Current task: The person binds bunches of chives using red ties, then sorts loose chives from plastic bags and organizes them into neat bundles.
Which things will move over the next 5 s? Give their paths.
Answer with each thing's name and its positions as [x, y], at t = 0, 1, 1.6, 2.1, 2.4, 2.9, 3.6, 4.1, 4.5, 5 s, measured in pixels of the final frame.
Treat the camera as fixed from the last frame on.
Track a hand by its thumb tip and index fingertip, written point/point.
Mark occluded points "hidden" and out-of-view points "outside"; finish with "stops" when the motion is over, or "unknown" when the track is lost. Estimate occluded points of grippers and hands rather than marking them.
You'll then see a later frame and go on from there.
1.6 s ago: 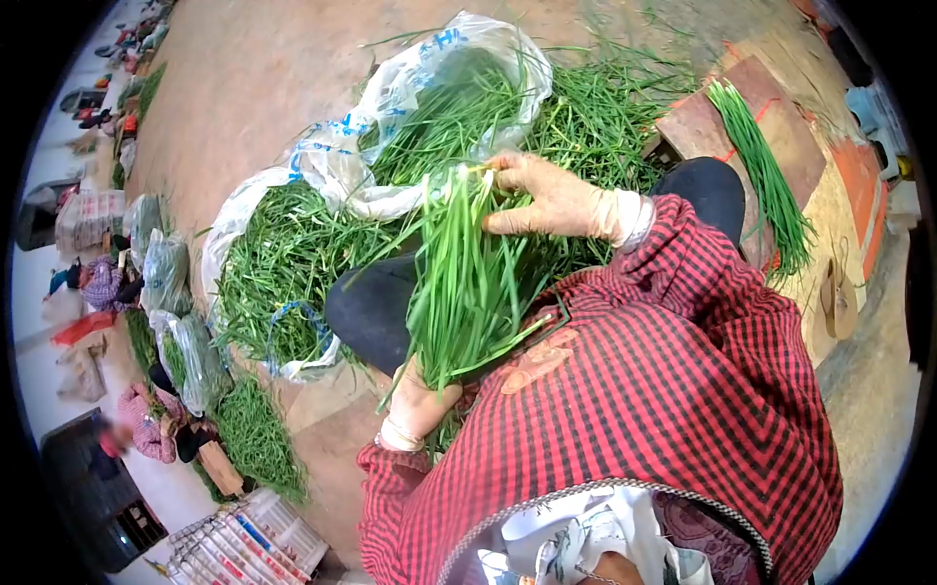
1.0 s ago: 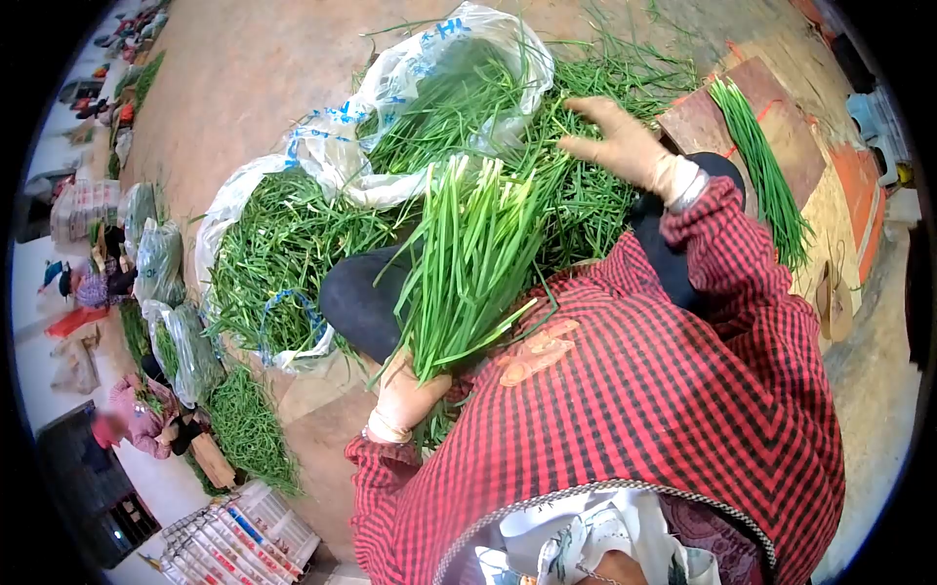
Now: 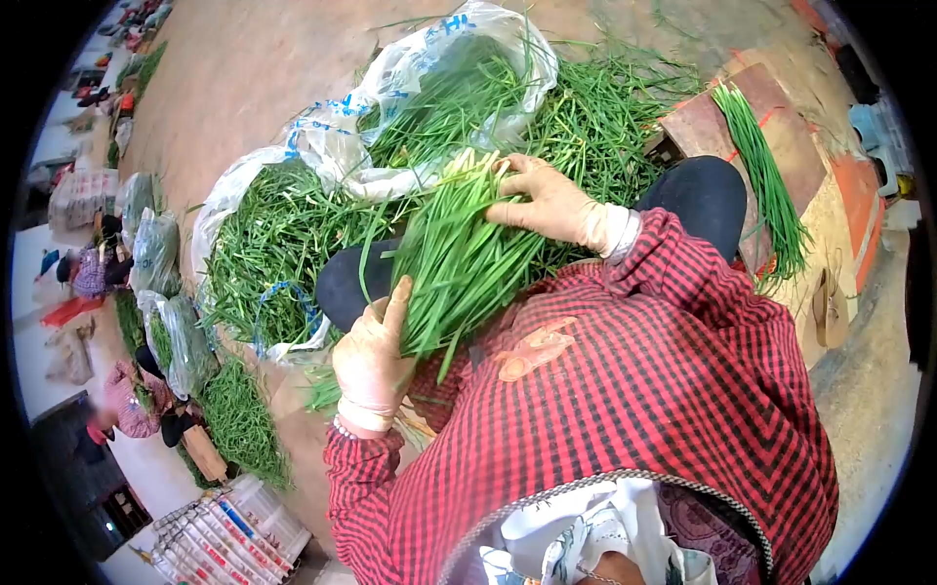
bunch of green chives: [460, 263] [449, 293] [466, 308] [475, 290] [477, 288] [473, 316] [480, 297] [484, 307] [485, 297] [491, 303]
left hand: [404, 347]/[403, 278] [386, 359]/[398, 307] [398, 371]/[419, 312] [407, 365]/[405, 320] [398, 364]/[403, 328] [403, 358]/[423, 318] [403, 355]/[416, 321] [406, 354]/[427, 319] [411, 356]/[420, 319] [416, 353]/[427, 316]
right hand: [497, 219]/[500, 196] [499, 244]/[498, 246] [456, 272]/[448, 235] [580, 101]/[570, 123] [595, 151]/[594, 142] [474, 289]/[485, 257] [627, 86]/[611, 92] [451, 270]/[443, 252] [536, 118]/[540, 119] [456, 263]/[459, 252]

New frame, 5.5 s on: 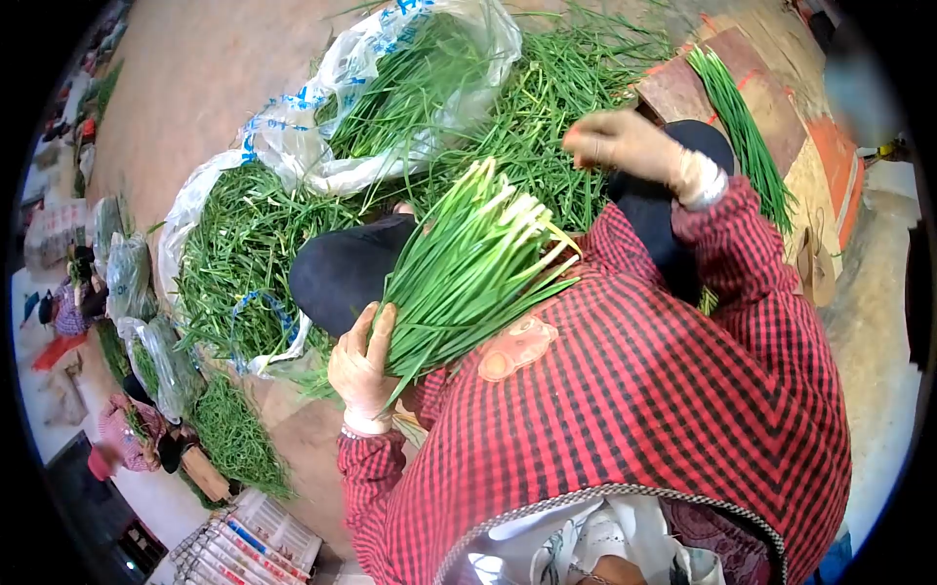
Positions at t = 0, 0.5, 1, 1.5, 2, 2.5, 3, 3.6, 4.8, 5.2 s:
bunch of green chives: [463, 275] [444, 265] [454, 282] [430, 244] [454, 237] [433, 253] [431, 263] [418, 268] [612, 66] [587, 110]
left hand: [407, 344]/[390, 304] [391, 345]/[368, 307] [400, 355]/[381, 313] [396, 334]/[361, 299] [414, 328]/[388, 287] [415, 362]/[399, 312] [417, 384]/[415, 343] [411, 391]/[407, 349] [489, 179]/[494, 155] [501, 127]/[465, 98]
right hand: [566, 148]/[564, 149] [558, 140]/[542, 132] [524, 223]/[514, 213] [503, 170]/[500, 146] [500, 156]/[494, 152] [599, 51]/[601, 41] [534, 109]/[531, 108] [523, 100]/[513, 111] [646, 101]/[583, 85] [631, 157]/[563, 135]

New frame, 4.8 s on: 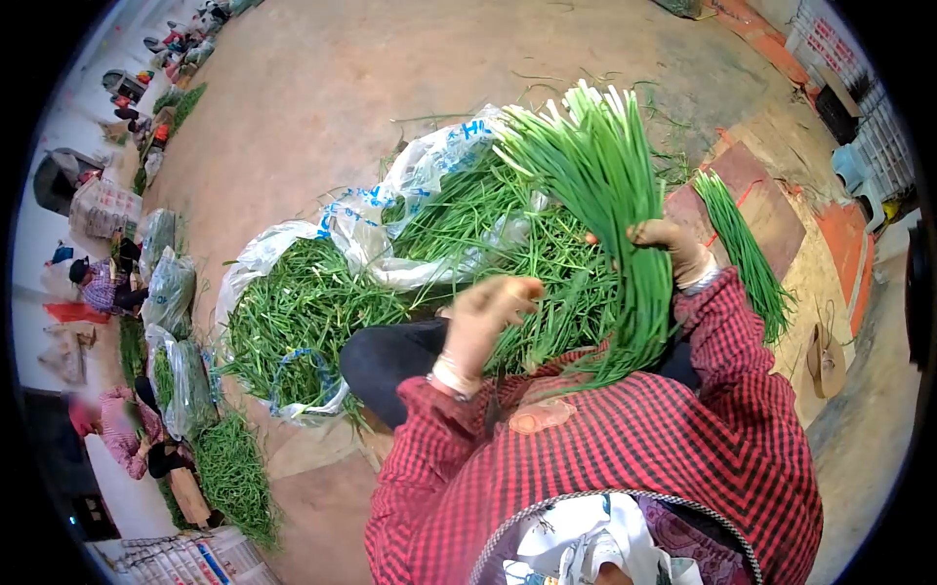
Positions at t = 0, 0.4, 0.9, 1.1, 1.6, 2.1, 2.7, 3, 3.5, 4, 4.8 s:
bunch of green chives: [615, 208] [595, 242] [613, 235] [622, 236] [634, 230] [597, 241] [576, 250] [587, 256] [528, 271] [518, 300] [511, 298]
left hand: [523, 290]/[528, 274] [534, 254]/[512, 230] [552, 355]/[556, 355] [505, 352]/[512, 355] [532, 402]/[532, 400] [514, 230]/[480, 203] [504, 238]/[504, 241] [392, 232]/[391, 232] [486, 276]/[502, 232] [445, 273]/[476, 218] [449, 271]/[479, 214]
right hand: [635, 234]/[595, 222] [622, 276]/[578, 261] [639, 264]/[612, 251] [643, 263]/[630, 266] [654, 238]/[635, 233] [622, 271]/[603, 250] [599, 292]/[579, 261] [613, 300]/[591, 263] [544, 336]/[560, 243] [526, 235]/[543, 219] [509, 159]/[518, 148]

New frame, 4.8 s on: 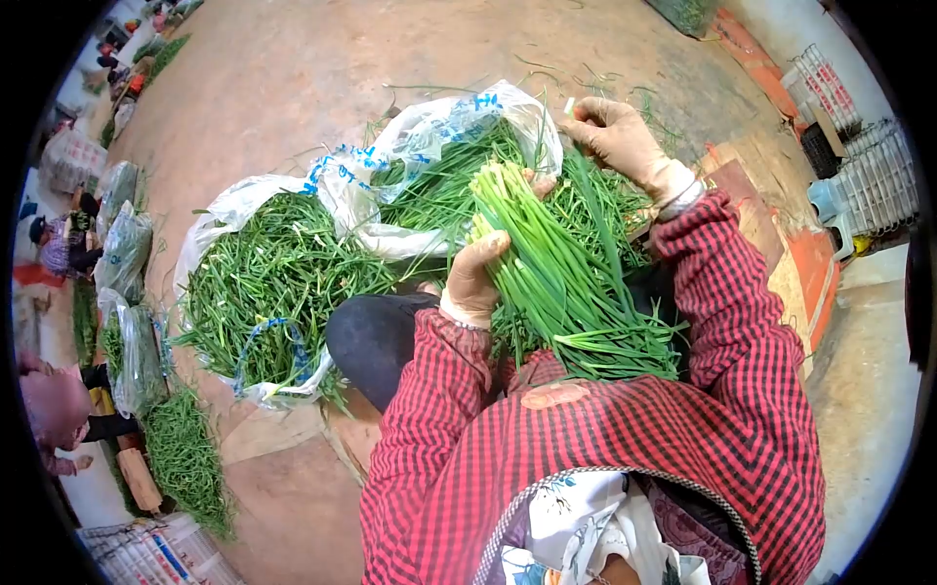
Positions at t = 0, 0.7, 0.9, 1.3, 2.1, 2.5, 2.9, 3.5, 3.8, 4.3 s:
bunch of green chives: [559, 275] [568, 269] [572, 271] [571, 284] [567, 295] [579, 282] [573, 288] [585, 307] [566, 298] [469, 290]
left hand: [503, 237]/[526, 182] [516, 237]/[539, 212] [518, 236]/[538, 208] [531, 243]/[536, 207] [518, 234]/[533, 205] [523, 243]/[535, 186] [516, 245]/[534, 218] [519, 236]/[527, 210] [477, 200]/[481, 169] [326, 204]/[326, 171]
right hand: [562, 133]/[567, 124] [549, 71]/[543, 80] [570, 77]/[570, 64] [496, 197]/[496, 176] [546, 255]/[558, 245] [603, 140]/[605, 120] [482, 195]/[471, 192] [501, 268]/[470, 177] [521, 261]/[496, 167] [575, 185]/[557, 165]

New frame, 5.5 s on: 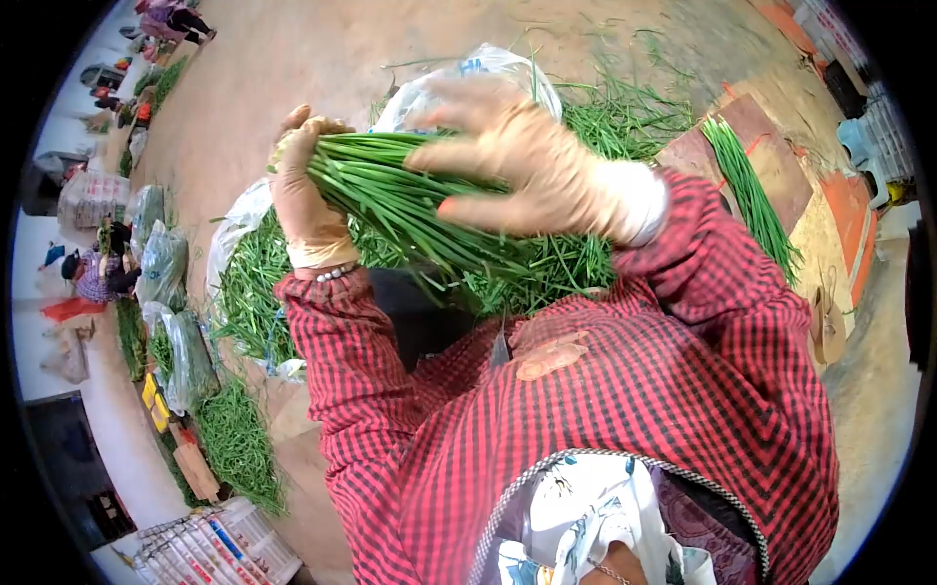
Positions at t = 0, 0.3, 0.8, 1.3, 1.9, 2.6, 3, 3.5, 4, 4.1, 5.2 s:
bunch of green chives: [407, 193] [398, 178] [479, 123] [774, 161] [726, 207] [744, 187] [765, 161] stops
bunch of green chives: hidden hidden hidden hidden hidden hidden hidden hidden [452, 151] [449, 149] [411, 142]
white plastic bag with blue print: [461, 91] [461, 91] [461, 91] [461, 91] [461, 91] [461, 91] [415, 113] [387, 125] [417, 143] [432, 143] [432, 143]
left hand: [307, 127]/[304, 111] [261, 131]/[261, 116] [509, 30]/outside [740, 206]/[726, 166] [722, 166]/[722, 167] [524, 134]/[523, 140] [360, 162]/[354, 165] [374, 175]/[368, 180] [372, 171]/[375, 172] [379, 174]/[381, 177] [351, 155]/[366, 143]
right hand: [459, 207]/[438, 160] [564, 265]/[566, 256] [507, 187]/[521, 15] [858, 96]/[834, 73] [732, 153]/[733, 135] [702, 109]/[707, 78] [471, 132]/[464, 123] [409, 173]/[393, 151] [430, 184]/[414, 178] [432, 186]/[415, 179] [413, 157]/[393, 123]

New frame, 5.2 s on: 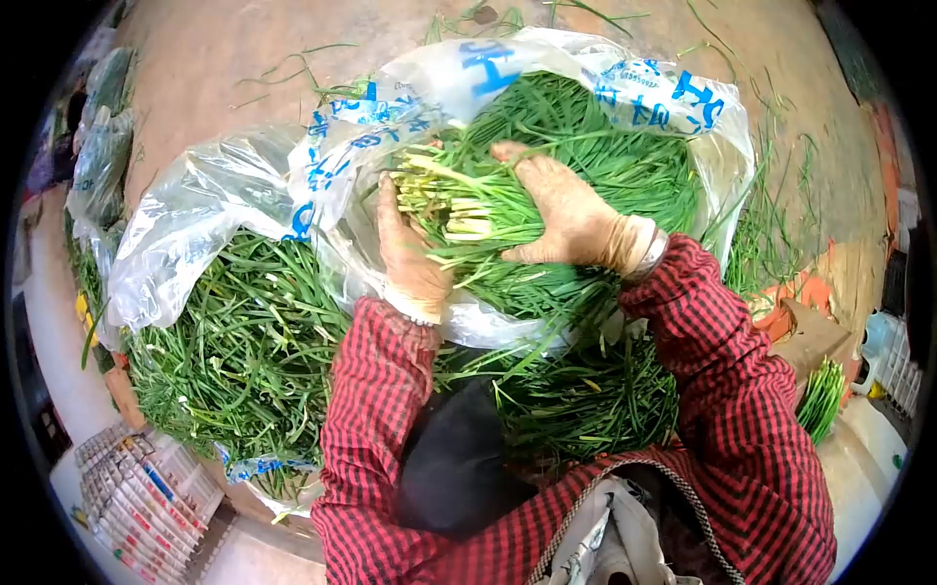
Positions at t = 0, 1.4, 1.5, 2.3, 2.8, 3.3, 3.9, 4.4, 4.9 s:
bunch of green chives: [527, 219] hidden hidden [684, 459] [712, 485] [786, 419] [774, 449] [683, 516] [656, 584]
left hand: [383, 186]/[423, 157] outside/[840, 518] outside/[806, 564] [728, 495]/[753, 488] [749, 581]/[760, 569] [734, 540]/[745, 530] [742, 515]/[760, 519] [705, 509]/[715, 502] outside/[624, 584]

